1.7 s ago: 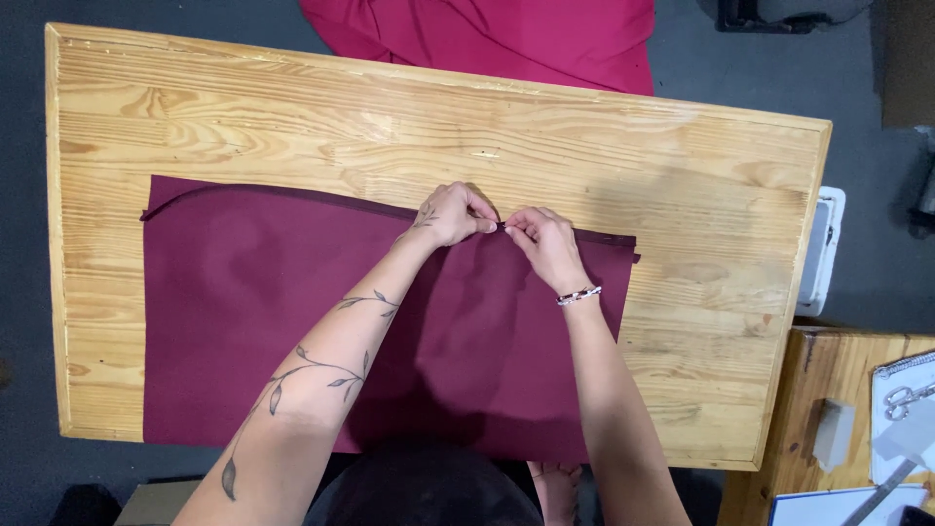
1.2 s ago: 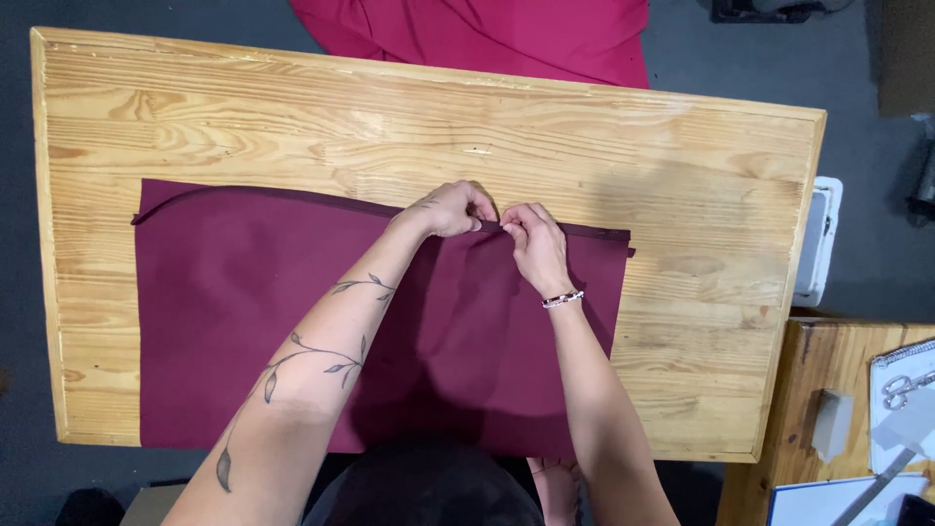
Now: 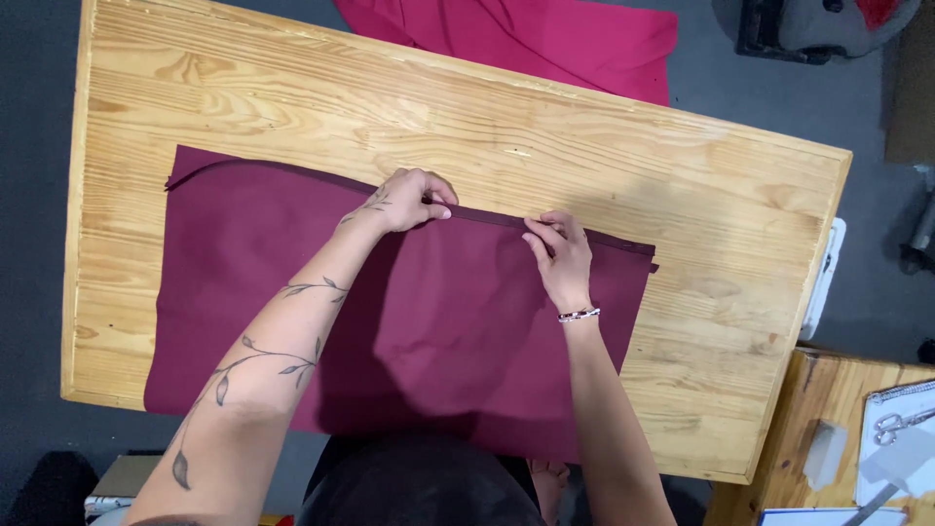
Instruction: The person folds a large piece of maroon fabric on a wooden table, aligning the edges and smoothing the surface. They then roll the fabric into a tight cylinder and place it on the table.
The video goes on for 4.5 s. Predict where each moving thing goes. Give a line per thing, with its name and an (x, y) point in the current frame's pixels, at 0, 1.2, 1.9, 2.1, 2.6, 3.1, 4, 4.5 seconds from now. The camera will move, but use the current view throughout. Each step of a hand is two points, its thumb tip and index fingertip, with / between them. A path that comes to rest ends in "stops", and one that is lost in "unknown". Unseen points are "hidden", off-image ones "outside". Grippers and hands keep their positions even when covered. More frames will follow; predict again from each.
dark maroon zipper strip: (453, 212) (431, 204) (426, 204) (428, 205) (424, 202) (418, 203) (408, 202) (409, 201)
left hand: (449, 216)/(454, 202) (425, 209)/(427, 195) (418, 208)/(423, 196) (420, 208)/(423, 196) (418, 203)/(420, 192) (409, 204)/(410, 191) (390, 204)/(393, 189) (393, 200)/(394, 187)
right hand: (527, 233)/(527, 220) (535, 188)/(534, 188) (544, 175)/(548, 173) (511, 224)/(509, 223) (494, 245)/(495, 246) stops

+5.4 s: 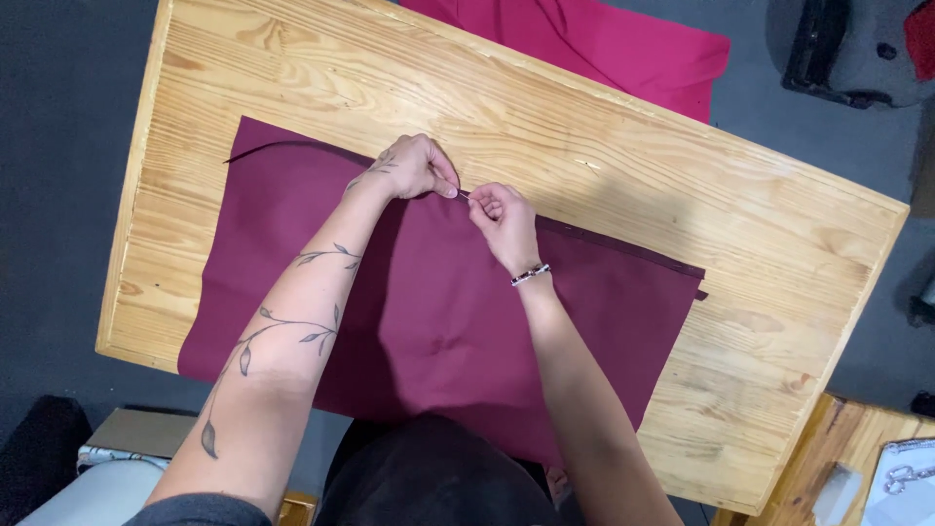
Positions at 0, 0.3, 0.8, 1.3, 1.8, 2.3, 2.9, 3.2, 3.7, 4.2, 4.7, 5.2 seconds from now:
left hand: (452, 195)/(458, 183) (452, 194)/(458, 183) (439, 196)/(453, 185) (441, 196)/(456, 189) (371, 182)/(376, 160) (318, 164)/(317, 142) (313, 152)/(317, 144) (313, 153)/(318, 144) (335, 160)/(342, 151) (334, 158)/(343, 151) (331, 160)/(339, 150) (318, 162)/(334, 152)
right hand: (471, 202)/(471, 196) (472, 204)/(470, 199) (470, 198)/(467, 196) (465, 199)/(472, 194) (578, 168)/(601, 153) (580, 181)/(582, 176) (531, 191)/(524, 186) (383, 198)/(376, 200) (367, 201)/(373, 204) (377, 164)/(377, 165) (358, 173)/(357, 168) (350, 169)/(349, 164)

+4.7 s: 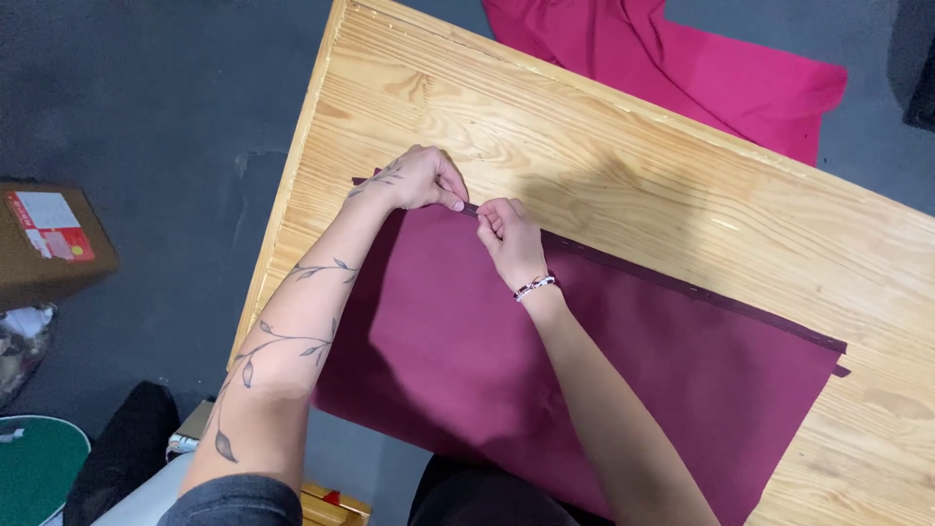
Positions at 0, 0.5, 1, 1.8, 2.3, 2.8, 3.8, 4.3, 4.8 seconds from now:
left hand: (460, 209)/(469, 199) (450, 211)/(464, 201) (452, 208)/(465, 209) (408, 196)/(409, 172) (404, 182)/(399, 163) (404, 183)/(400, 167) (394, 180)/(392, 167) stops
right hand: (481, 220)/(480, 215) (475, 217)/(475, 212) (471, 215)/(480, 205) (536, 269)/(540, 262) (472, 211)/(473, 197) (476, 215)/(472, 200) (483, 248)/(483, 246) (470, 243)/(467, 241) (469, 243)/(467, 242)

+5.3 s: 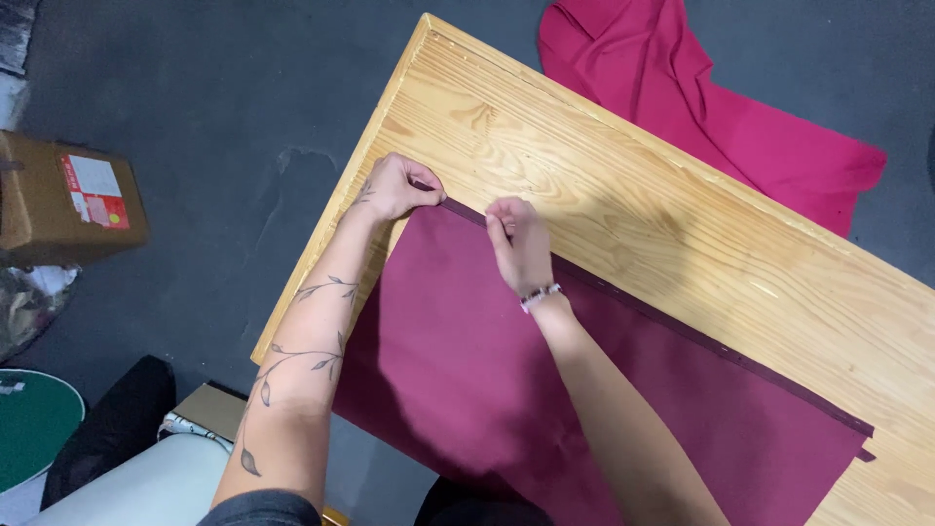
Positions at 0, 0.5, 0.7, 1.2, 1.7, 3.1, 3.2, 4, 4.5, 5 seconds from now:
maroon fabric sheet: (570, 392) (569, 389) (571, 390) (573, 390) (574, 388) (600, 407) stops
dark maroon zipper strip: (625, 297) (624, 294) (625, 295) (629, 294) (630, 294) (626, 292) (618, 288) (603, 283) (663, 316) (657, 311)
left hand: (445, 198)/(444, 184) (445, 197)/(444, 184) (444, 199)/(444, 185) (441, 193)/(445, 183) (446, 189)/(451, 188) (588, 273)/(584, 272) (589, 274)/(587, 268) (582, 266)/(585, 261) stops
right hand: (487, 216)/(487, 218) (460, 214)/(461, 210) (463, 215)/(462, 211) (457, 209)/(456, 206) (459, 207)/(457, 203) (634, 295)/(650, 283) (632, 295)/(646, 283) (623, 290)/(623, 280) (606, 287)/(603, 278) (596, 286)/(597, 281)

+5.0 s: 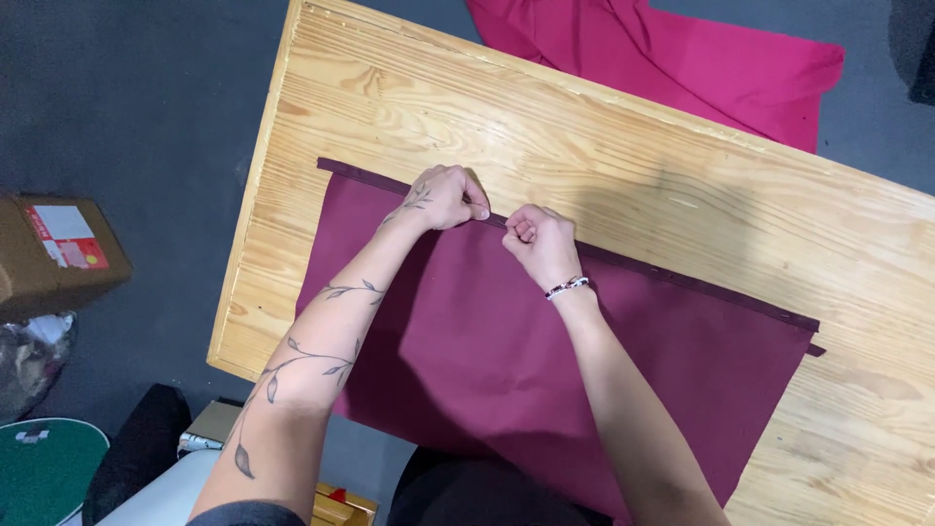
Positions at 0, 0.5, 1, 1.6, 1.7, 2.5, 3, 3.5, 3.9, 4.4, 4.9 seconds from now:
maroon fabric sheet: (538, 351) (539, 352) (535, 354) (526, 354) (527, 357) (527, 357) (527, 357) (535, 378) (535, 386) (520, 365) (523, 384)
dark maroon zipper strip: (581, 248) (582, 251) (578, 249) (551, 236) (551, 236) (551, 236) (566, 237) (578, 271) (573, 280) (552, 264) (553, 280)
left hand: (485, 215)/(489, 213) (484, 216)/(493, 215) (488, 221)/(497, 219) (571, 310)/(575, 263) (605, 323)/(610, 268) (581, 375)/(589, 362) (508, 239)/(517, 208) (505, 267)/(500, 254) (484, 290)/(489, 267) (481, 270)/(493, 245) (479, 285)/(491, 256)
right hand: (511, 234)/(510, 229) (507, 229)/(505, 226) (503, 230)/(521, 211) (640, 315)/(655, 292) (662, 322)/(679, 300) (690, 326)/(689, 319) (687, 300)/(700, 270) (711, 344)/(710, 326) (723, 355)/(715, 339) (684, 327)/(697, 296) (701, 349)/(706, 333)

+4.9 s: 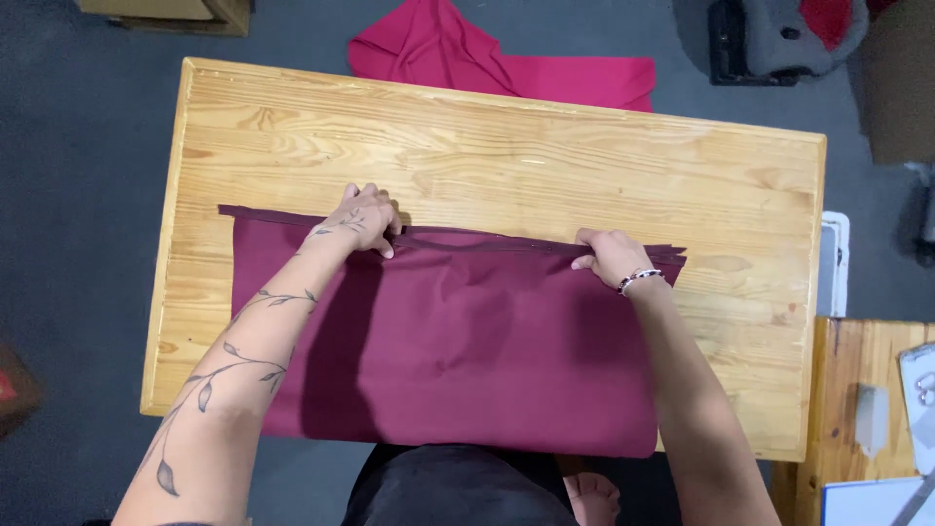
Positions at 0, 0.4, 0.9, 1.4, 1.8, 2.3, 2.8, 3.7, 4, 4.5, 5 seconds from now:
maroon fabric sheet: (450, 339) (446, 359) (463, 222) (445, 258) (441, 293) (441, 321) (436, 333) (443, 248) (440, 241) (442, 256) (433, 270)
dark maroon zipper strip: (453, 244) (453, 269) (476, 178) (507, 49) (661, 407) (658, 466) hidden hidden hidden (643, 355) (644, 433)
left hand: (391, 262)/(396, 237) (371, 289)/(377, 265) (345, 105)/(354, 54) unknown
right hand: (579, 265)/(581, 253) (597, 295)/(597, 280) (672, 23)/outside (716, 122)/(700, 98) (578, 390)/(567, 371) (570, 449)/(563, 429) (546, 382)/(549, 338) (562, 167)/(566, 108) (504, 349)/(499, 306) (513, 334)/(500, 324) (502, 418)/(494, 410)

